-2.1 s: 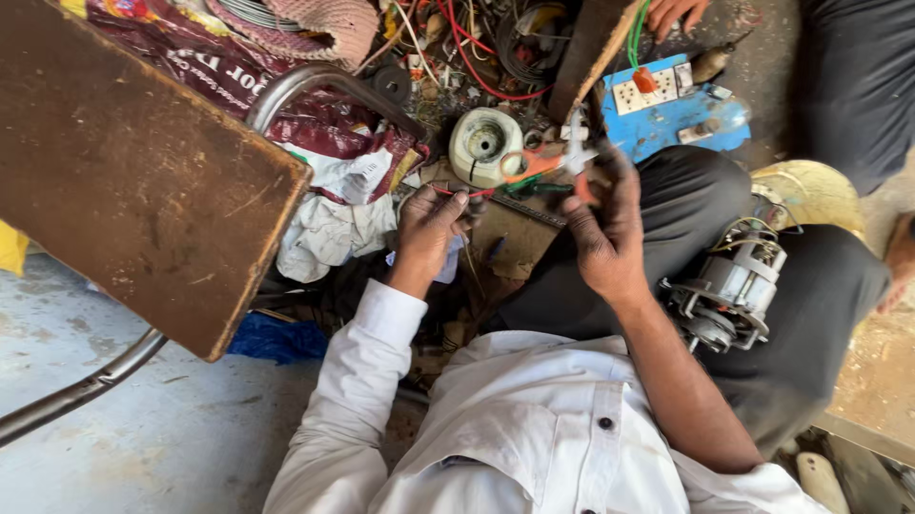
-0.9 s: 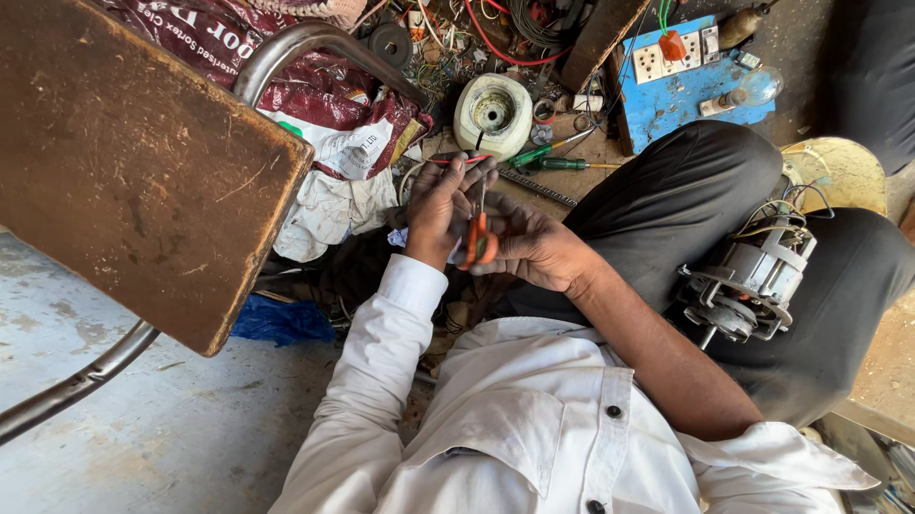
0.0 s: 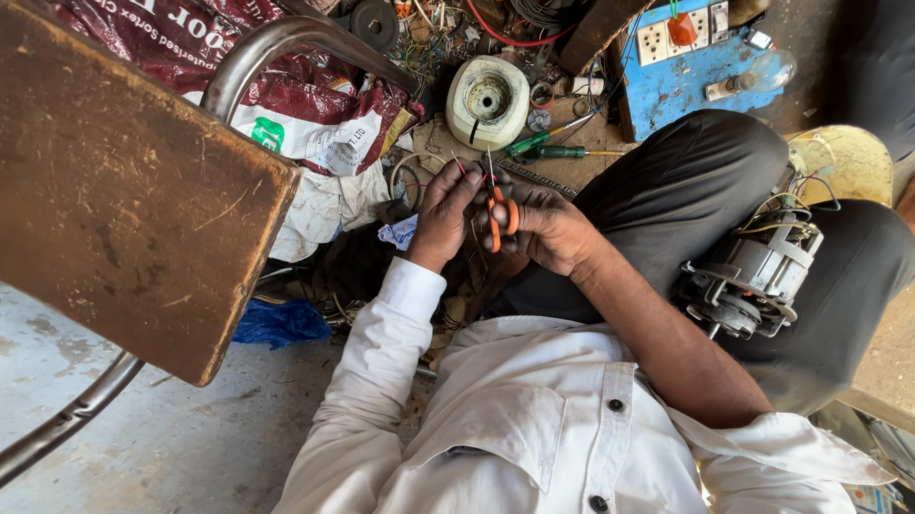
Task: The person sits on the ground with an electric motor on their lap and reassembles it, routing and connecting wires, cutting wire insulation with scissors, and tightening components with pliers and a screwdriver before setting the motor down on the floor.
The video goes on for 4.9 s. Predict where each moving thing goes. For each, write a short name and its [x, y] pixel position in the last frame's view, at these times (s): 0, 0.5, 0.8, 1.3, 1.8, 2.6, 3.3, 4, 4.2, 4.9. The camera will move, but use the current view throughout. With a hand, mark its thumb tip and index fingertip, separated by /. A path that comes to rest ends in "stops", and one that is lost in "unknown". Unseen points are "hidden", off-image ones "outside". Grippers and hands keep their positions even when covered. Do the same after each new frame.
orange-handled scissors: [499, 206] [499, 220] [492, 229] [484, 240] [552, 218] [779, 423] hidden hidden hidden hidden
short red wire: [463, 170] [466, 191] [461, 203] hidden hidden hidden hidden hidden hidden hidden
electric motor with wires: [758, 277] [758, 277] [758, 277] [758, 277] [758, 277] [733, 330] [790, 331] [790, 331] [790, 331] [770, 343]
left hand: [475, 170]/[488, 171] [484, 196]/[485, 201] [477, 208]/[476, 207] [469, 225]/[466, 223] [413, 204]/[407, 197] [714, 340]/[755, 328] [712, 379]/[758, 377] [692, 387]/[726, 385] [697, 382]/[733, 375] [708, 312]/[744, 301]
right hand: [498, 213]/[483, 200] [500, 236]/[487, 225] [494, 254]/[481, 229] [483, 270]/[475, 245] [542, 247]/[538, 193] [723, 414]/[770, 385] [703, 372]/[693, 376] [690, 392]/[681, 398] [721, 390]/[724, 370] [747, 352]/[778, 342]

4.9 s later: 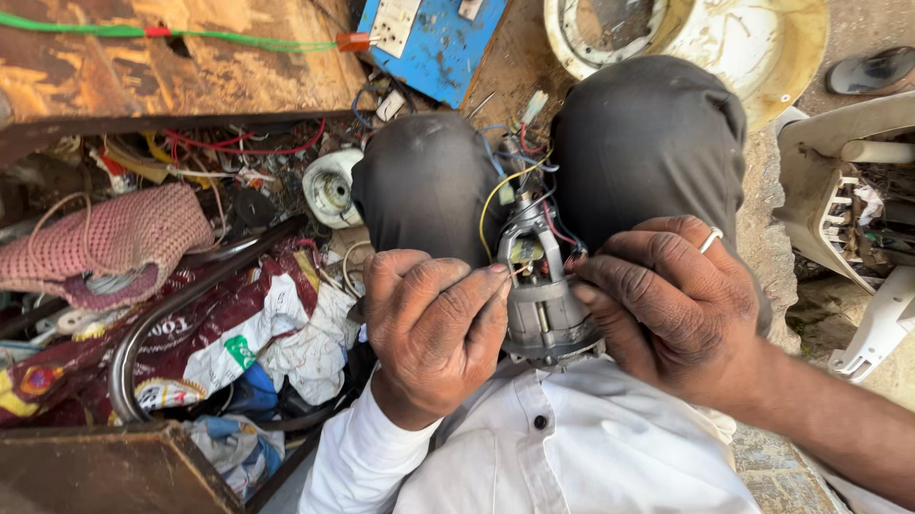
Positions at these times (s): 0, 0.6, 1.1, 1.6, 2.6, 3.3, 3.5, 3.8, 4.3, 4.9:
orange-handled scissors: hidden hidden hidden hidden hidden [732, 353] [732, 353] [732, 353] [672, 328] [661, 287]
left hand: [506, 284]/[498, 270] [501, 279]/[491, 268] [511, 291]/[502, 279] [476, 287]/[467, 275] [504, 272]/[501, 261] [541, 329]/[537, 305] [538, 351]/[550, 333] [544, 339]/[536, 324] [529, 271]/[513, 262] [526, 274]/[510, 265]
right hand: [587, 281]/[589, 260] [549, 292]/[556, 265] [533, 294]/[540, 258] [553, 271]/[559, 248] [545, 277]/[550, 253] [571, 312]/[573, 295] [585, 329]/[589, 329] [585, 317]/[591, 313] [670, 335]/[683, 312] [678, 303]/[679, 276]

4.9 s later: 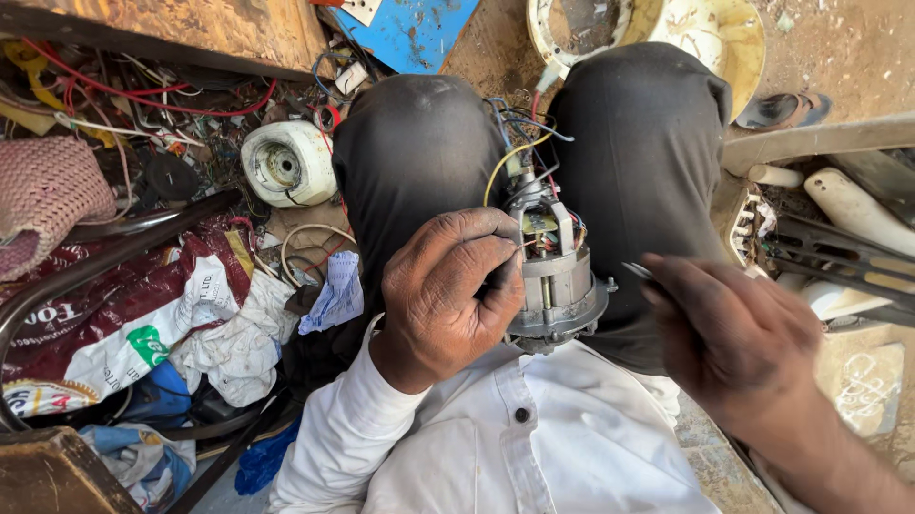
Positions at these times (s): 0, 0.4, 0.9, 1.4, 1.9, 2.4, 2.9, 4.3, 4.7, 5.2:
orange-handled scissors: [643, 274] [567, 247] [562, 233] [562, 230] [610, 262] [628, 373] [557, 376] [598, 273] [579, 246] [351, 218]
left hand: [520, 256]/[509, 245] [510, 259]/[506, 246] [500, 260]/[513, 228] [512, 246]/[512, 223] [506, 256]/[503, 234] [557, 344]/[573, 335] [525, 389]/[541, 372] [551, 256]/[567, 239] [525, 232]/[537, 204] [433, 204]/[419, 191]
right hand: [653, 290]/[659, 264] [598, 283]/[584, 231] [576, 268]/[574, 226] [574, 255]/[573, 221] [568, 272]/[592, 245] [562, 307]/[553, 314] [547, 401]/[552, 376] [580, 268]/[595, 239] [558, 232]/[566, 201] [573, 259]/[592, 206]

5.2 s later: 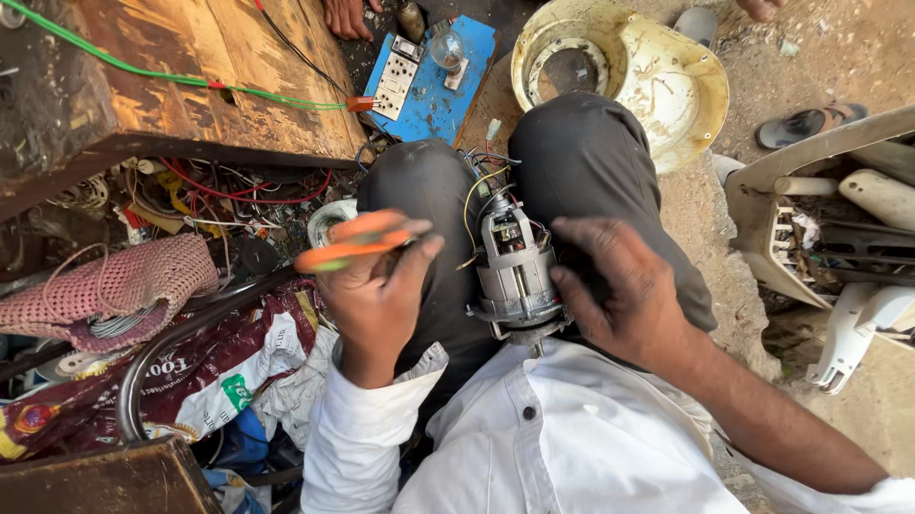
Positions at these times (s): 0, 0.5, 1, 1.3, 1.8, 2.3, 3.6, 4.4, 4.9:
orange-handled scissors: [366, 243] [421, 285] [428, 287] [440, 291] [534, 318] [437, 285] [529, 363] [543, 333] [361, 240]
electric motor with wires: [515, 274] [510, 271] [511, 258] [517, 259] [513, 217] [511, 265] [524, 265] stops
left hand: [437, 235]/[424, 225] [487, 262]/[466, 249] [491, 253]/[477, 252] [501, 258]/[486, 255] [535, 263]/[520, 249] [502, 254]/[484, 247] [497, 408]/[488, 386] [487, 354]/[492, 343] [432, 274]/[414, 256]
right hand: [563, 269]/[567, 220] [527, 264]/[525, 237] [519, 269]/[514, 241] [525, 264]/[524, 239] [538, 258]/[532, 233] [529, 260]/[526, 237] [620, 304]/[611, 273] [605, 314]/[581, 289] [587, 326]/[564, 296]

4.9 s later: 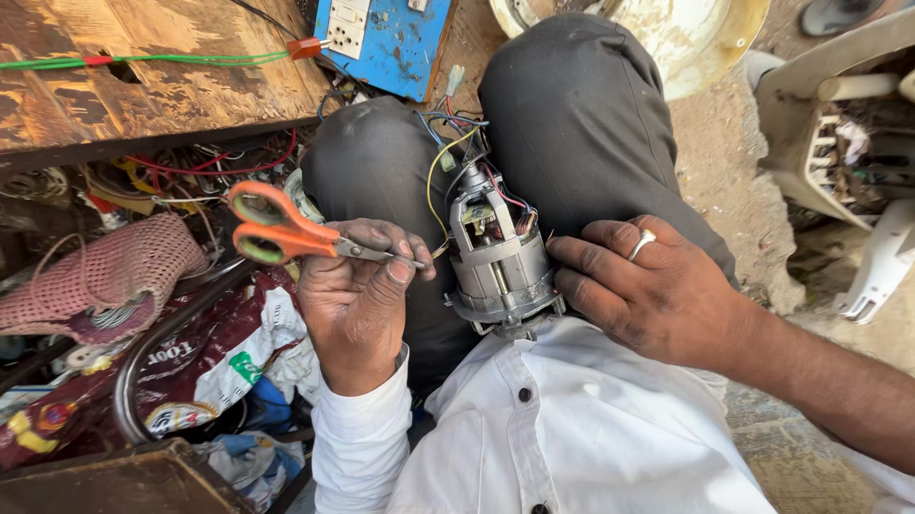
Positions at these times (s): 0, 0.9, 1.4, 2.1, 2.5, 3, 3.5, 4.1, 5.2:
orange-handled scissors: [315, 240] [414, 255] [421, 249] [431, 242] [460, 260] [513, 257] [360, 306] [587, 321] [587, 321]
short red wire: hidden hidden hidden hidden hidden hidden [560, 259] [565, 280] hidden
left hand: [403, 269]/[381, 248] [452, 249]/[442, 234] [457, 243]/[444, 231] [473, 233]/[454, 236] [494, 237]/[473, 239] [491, 246]/[487, 234] [417, 320]/[407, 305] [523, 334]/[506, 299] [507, 330]/[508, 305]
right hand: [587, 301]/[559, 271] [592, 308]/[561, 275] [586, 302]/[563, 274] [585, 300]/[561, 270] [586, 302]/[564, 276] [587, 299]/[566, 274] [604, 302]/[578, 275] [583, 277]/[595, 256] [538, 320]/[545, 307]

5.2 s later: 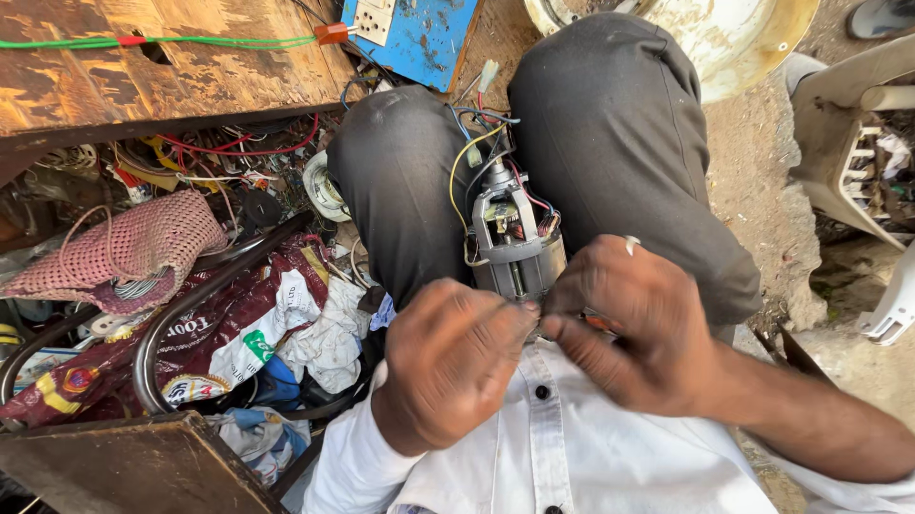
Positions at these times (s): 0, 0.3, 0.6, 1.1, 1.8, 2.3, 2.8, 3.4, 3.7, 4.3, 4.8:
electric motor with wires: [515, 246] [515, 246] [515, 246] [515, 261] stops
left hand: [520, 330]/[523, 306] [527, 319]/[524, 297] [508, 286]/[502, 275] [489, 253]/[482, 239] [489, 239]/[484, 222] [485, 243]/[480, 219] [475, 233]/[470, 219] [488, 236]/[481, 218] [476, 237]/[470, 221] [485, 235]/[478, 223] [487, 234]/[482, 212]
right hand: [551, 321]/[560, 310] [556, 303]/[569, 298] [544, 286]/[565, 283] [549, 248]/[559, 238] [532, 252]/[539, 234] [524, 256]/[526, 236] [522, 258]/[527, 226] [527, 253]/[528, 222] [527, 254]/[530, 233] [524, 252]/[518, 221] [527, 252]/[515, 221]

